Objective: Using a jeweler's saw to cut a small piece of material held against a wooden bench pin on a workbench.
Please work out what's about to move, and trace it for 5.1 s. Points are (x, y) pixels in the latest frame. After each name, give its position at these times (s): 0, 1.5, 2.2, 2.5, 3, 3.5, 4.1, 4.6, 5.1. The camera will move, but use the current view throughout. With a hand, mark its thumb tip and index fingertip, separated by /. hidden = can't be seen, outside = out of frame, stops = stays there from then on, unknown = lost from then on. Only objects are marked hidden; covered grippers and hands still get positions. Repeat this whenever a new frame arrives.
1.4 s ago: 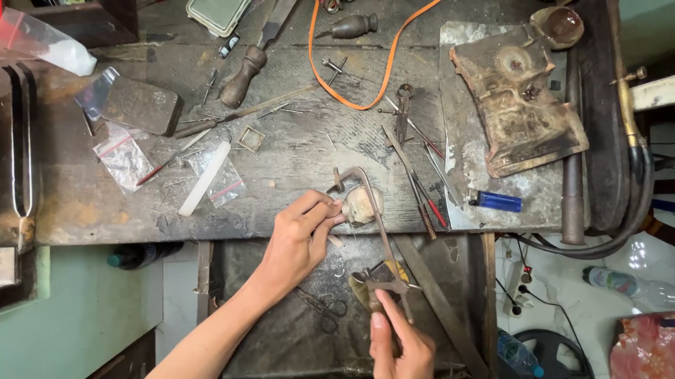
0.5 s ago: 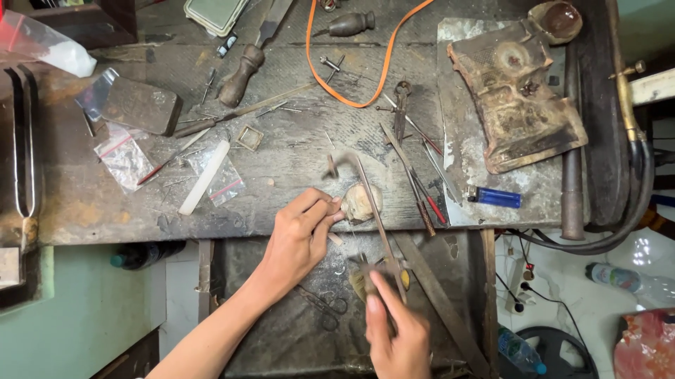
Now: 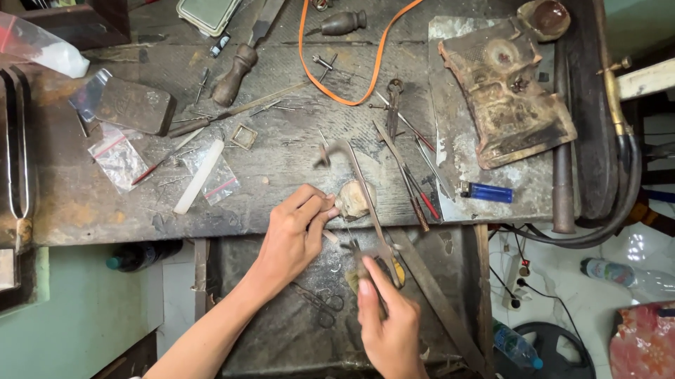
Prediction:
jeweler's saw: (377, 221) (374, 212) (374, 212) (380, 238) (381, 233) (376, 225) (374, 221) (379, 237) (378, 236)
left hand: (331, 207)/(326, 216) (332, 209)/(329, 215) (334, 209)/(329, 219) (333, 209)/(336, 203) (332, 210)/(335, 211) (332, 210)/(334, 215) (333, 210)/(331, 216) (335, 209)/(331, 212) (334, 210)/(335, 208)
right hand: (362, 288)/(363, 259) (362, 284)/(362, 255) (359, 288)/(360, 259) (366, 312)/(369, 283) (370, 307)/(371, 278) (365, 297)/(366, 267) (362, 292)/(361, 262) (370, 311)/(371, 284) (372, 311)/(371, 283)

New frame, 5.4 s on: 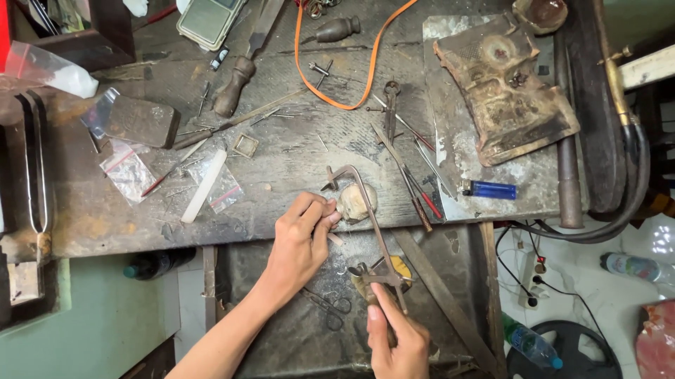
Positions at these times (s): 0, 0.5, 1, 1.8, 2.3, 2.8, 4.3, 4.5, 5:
jeweler's saw: (380, 238) (373, 218) (380, 235) (378, 239) (433, 220) (435, 222) (362, 255) (395, 234) (415, 221)
white wax stick: (205, 186) (205, 186) (205, 186) (205, 186) (205, 186) (205, 186) (287, 235) (221, 176) (205, 177)
small silver ring: (335, 206) (336, 207) (336, 207) (337, 208) (336, 208) (316, 206) stops
left hand: (332, 213)/(332, 216) (332, 211)/(327, 224) (332, 212)/(328, 223) (332, 213)/(329, 225) (333, 217)/(331, 206) (304, 218)/(306, 215) (279, 235)/(294, 219) (217, 196)/(213, 178) (323, 215)/(319, 187)
right hand: (373, 313)/(374, 285) (361, 289)/(362, 260) (369, 308)/(370, 280) (369, 314)/(372, 287) (407, 295)/(414, 272) (408, 297)/(418, 275) (372, 320)/(376, 296) (386, 313)/(391, 290) (397, 305)/(408, 276)

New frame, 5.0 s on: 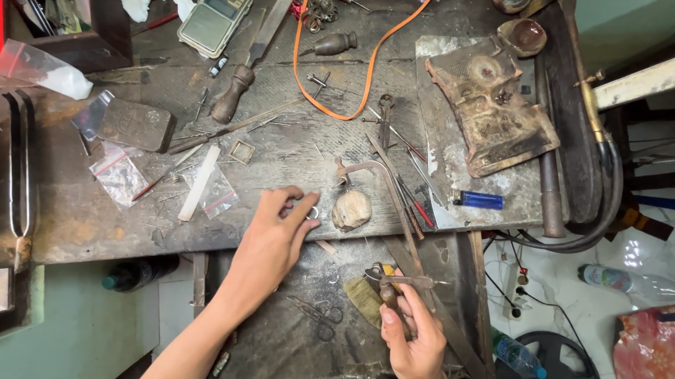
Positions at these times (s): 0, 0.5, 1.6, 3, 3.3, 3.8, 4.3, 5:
jeweler's saw: (406, 230) (403, 229) (375, 222) (368, 229) (374, 243) (371, 232) (371, 228) (369, 222)
small silver ring: (312, 213) (335, 216) stops
left hand: (317, 222)/(315, 194) (349, 227)/(332, 221) (333, 222)/(331, 216) (325, 220)/(331, 219) (326, 219)/(329, 222) stops
right hand: (388, 312)/(399, 284) (381, 314)/(398, 280) (368, 294)/(367, 268) (360, 301)/(361, 276) (367, 313)/(366, 287) (366, 303)/(364, 275) (363, 298)/(362, 269) (359, 292)/(358, 263)

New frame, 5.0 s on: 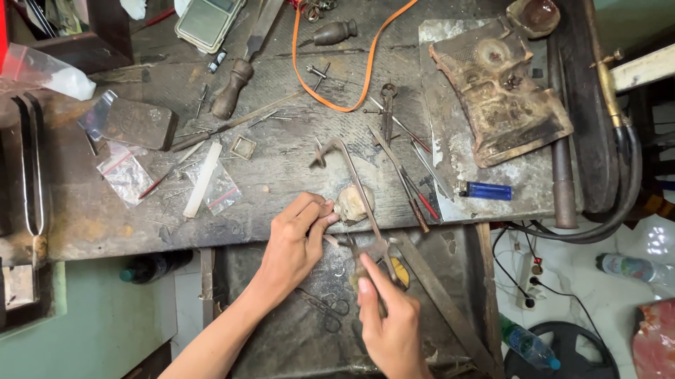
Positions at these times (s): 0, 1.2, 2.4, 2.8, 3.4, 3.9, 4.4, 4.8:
jeweler's saw: (372, 216) (369, 221) (374, 224) (376, 243) (379, 240) (372, 224) (375, 239) (378, 240)
right hand: (363, 287)/(362, 257) (361, 292)/(361, 262) (365, 300)/(365, 270) (366, 312)/(368, 284) (372, 313)/(374, 286) (362, 293)/(365, 264) (371, 315)/(372, 285) (373, 312)/(374, 283)

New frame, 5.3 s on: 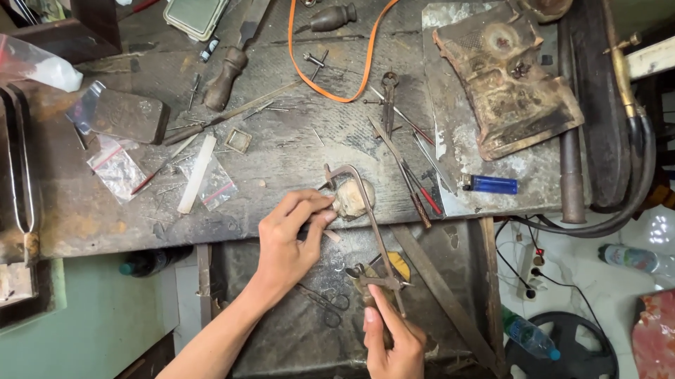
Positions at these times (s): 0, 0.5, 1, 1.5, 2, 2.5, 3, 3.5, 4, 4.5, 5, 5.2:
jeweler's saw: (379, 238) (372, 226) (370, 237) (367, 222) (390, 242) (455, 226) (456, 224) (457, 223) (457, 222) (464, 229) (402, 236) (370, 243)
white wax stick: (197, 175) (197, 175) (197, 175) (197, 175) (197, 175) (197, 175) (197, 175) (197, 175) (197, 175) (197, 175) (267, 202) (344, 263)
small silver ring: (334, 206) (334, 206) (333, 205) (333, 203) (333, 204) (330, 207) (327, 207) (306, 207) stops
left hand: (329, 210)/(332, 203) (327, 210)/(331, 206) (328, 208)/(329, 209) (327, 207)/(329, 212) (329, 209)/(327, 215) (324, 213)/(325, 197) (319, 212)/(321, 196) (302, 243)/(308, 242) (349, 292)/(343, 258) (203, 201)/(203, 186) (256, 233)/(259, 215) (325, 286)/(337, 270)
right hand: (371, 314)/(371, 287) (362, 297)/(363, 269) (362, 310)/(365, 283) (356, 296)/(360, 271) (373, 318)/(378, 295) (406, 297)/(418, 279) (407, 297)/(419, 277) (409, 297)/(420, 276) (411, 298)/(421, 276) (401, 305)/(434, 284) (379, 313)/(394, 291) (369, 316)/(383, 298)

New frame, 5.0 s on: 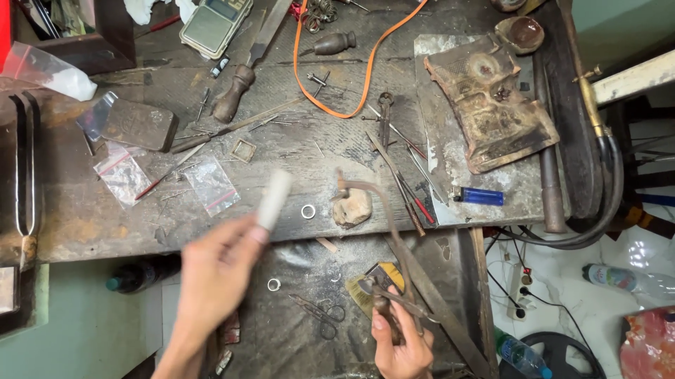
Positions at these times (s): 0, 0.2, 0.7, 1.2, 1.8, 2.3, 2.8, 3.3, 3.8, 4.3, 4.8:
jeweler's saw: (398, 242) (367, 249) (368, 255) (414, 234) (382, 215) (373, 212) (368, 208) (362, 211) (367, 221) (375, 233) (368, 222)
white wax stick: (270, 207) (344, 265) (242, 192) (206, 193) stops
small silver ring: (308, 212) (308, 212) (308, 212) (308, 212) (331, 212) stops
left hand: (259, 236)/(261, 220) (325, 287)/(336, 272) (235, 221)/(233, 208) (312, 231)/(303, 197) (331, 221)/(333, 205) (327, 218)/(332, 204) (331, 218)/(332, 206) (328, 215)/(331, 212) (327, 214)/(331, 214) stops
right hand: (376, 318)/(390, 296) (366, 321)/(380, 303) (370, 321)/(380, 304) (387, 310)/(402, 292) (368, 299)/(379, 268) (367, 289)/(368, 265) (361, 283)/(363, 259) (355, 284)/(358, 259) (356, 293)/(357, 266) (370, 307)/(368, 279) (363, 295)/(362, 265)

